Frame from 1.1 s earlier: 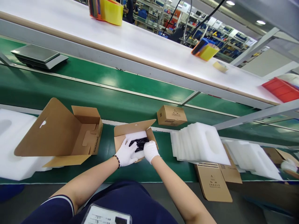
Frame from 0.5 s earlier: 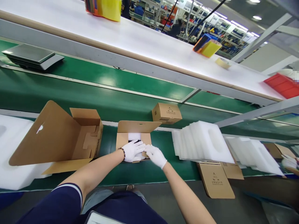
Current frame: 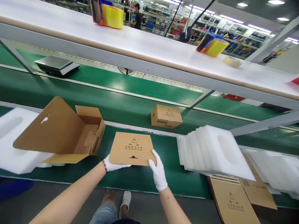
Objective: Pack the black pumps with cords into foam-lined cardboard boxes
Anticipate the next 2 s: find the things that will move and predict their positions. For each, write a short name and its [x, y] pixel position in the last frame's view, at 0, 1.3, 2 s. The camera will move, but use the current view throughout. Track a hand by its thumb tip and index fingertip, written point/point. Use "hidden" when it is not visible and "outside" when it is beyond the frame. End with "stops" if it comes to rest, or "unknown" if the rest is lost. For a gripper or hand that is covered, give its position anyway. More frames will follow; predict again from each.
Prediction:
left hand: [128, 159]/[130, 151] [125, 158]/[126, 157] [131, 147]/[129, 137]
right hand: [151, 161]/[153, 152] [135, 168]/[131, 161] [133, 159]/[134, 157]

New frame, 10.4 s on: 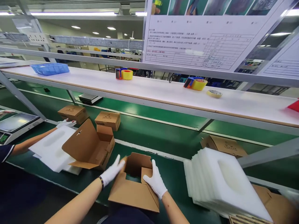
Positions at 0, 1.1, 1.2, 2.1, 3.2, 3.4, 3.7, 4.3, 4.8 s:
empty folding cardboard box: [135, 184] [134, 184] [135, 184] [151, 161] [142, 161] [141, 161] [137, 164] stops
left hand: [124, 162]/[119, 153] [130, 173]/[133, 158] [129, 161]/[125, 152] [105, 141]/[122, 140] [125, 166]/[126, 155] [131, 183]/[133, 174] [125, 180]/[125, 182] stops
right hand: [147, 175]/[154, 160] [138, 180]/[146, 166] [148, 168]/[151, 165] [199, 172]/[184, 157] [166, 158]/[173, 155] [147, 142]/[150, 130] [144, 145]/[140, 142] [140, 143]/[136, 140] [183, 136]/[187, 132]

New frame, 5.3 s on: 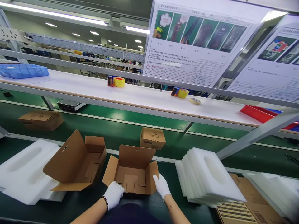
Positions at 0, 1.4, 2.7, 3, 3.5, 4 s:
empty folding cardboard box: [133, 171] [130, 168] [127, 162] [128, 161] stops
left hand: [120, 194]/[121, 195] [118, 191]/[119, 191] [116, 182]/[116, 183] [118, 183]/[117, 183] [115, 180]/[117, 172] [44, 179]/[43, 172]
right hand: [155, 175]/[153, 176] [147, 171]/[146, 171] [139, 189]/[138, 178] [140, 185]/[138, 180] unknown

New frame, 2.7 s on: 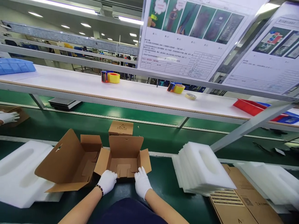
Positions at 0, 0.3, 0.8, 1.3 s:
left hand: [114, 179]/[114, 180] [115, 179]/[115, 179] [113, 178]/[114, 170] [35, 182]/[32, 175]

